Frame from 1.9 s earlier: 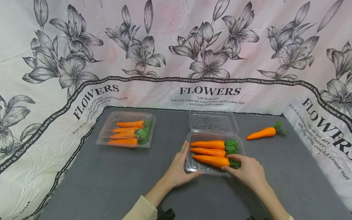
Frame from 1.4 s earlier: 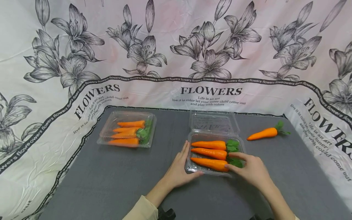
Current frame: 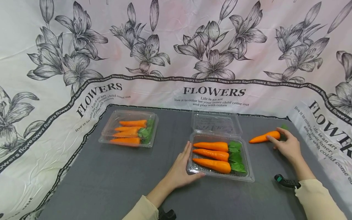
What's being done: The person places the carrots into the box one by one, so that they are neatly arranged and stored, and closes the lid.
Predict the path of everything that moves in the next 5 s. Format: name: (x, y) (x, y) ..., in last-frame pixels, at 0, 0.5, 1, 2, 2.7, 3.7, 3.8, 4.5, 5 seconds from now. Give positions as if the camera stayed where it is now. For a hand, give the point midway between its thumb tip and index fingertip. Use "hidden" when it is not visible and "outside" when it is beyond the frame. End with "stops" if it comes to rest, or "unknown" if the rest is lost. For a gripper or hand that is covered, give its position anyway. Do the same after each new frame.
orange carrot with green leaves: (269, 136) (268, 136) (267, 135) (252, 140) (267, 137) (220, 154) (219, 154) (217, 157) (216, 159)
left hand: (200, 156) (200, 156) (200, 156) (200, 156) (200, 156) (200, 156) (200, 156) (200, 155) (190, 137)
right hand: (273, 132) (274, 136) (274, 136) (261, 142) (273, 142) (230, 156) (228, 156) (227, 159) (249, 136)

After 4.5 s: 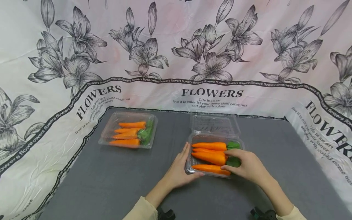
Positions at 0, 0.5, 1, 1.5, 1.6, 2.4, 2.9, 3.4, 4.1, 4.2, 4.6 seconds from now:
clear plastic clamshell box: (217, 152) (217, 152) (217, 152) (217, 152) (216, 152) (218, 154) stops
left hand: (198, 156) (189, 138) (193, 132) (193, 134) (193, 134) (192, 135) (191, 137) (192, 141) (193, 151) (193, 154) (193, 163)
right hand: (225, 159) (247, 136) (242, 137) (241, 137) (242, 137) (244, 140) (243, 141) (245, 142) (249, 154) (250, 158) (252, 172)

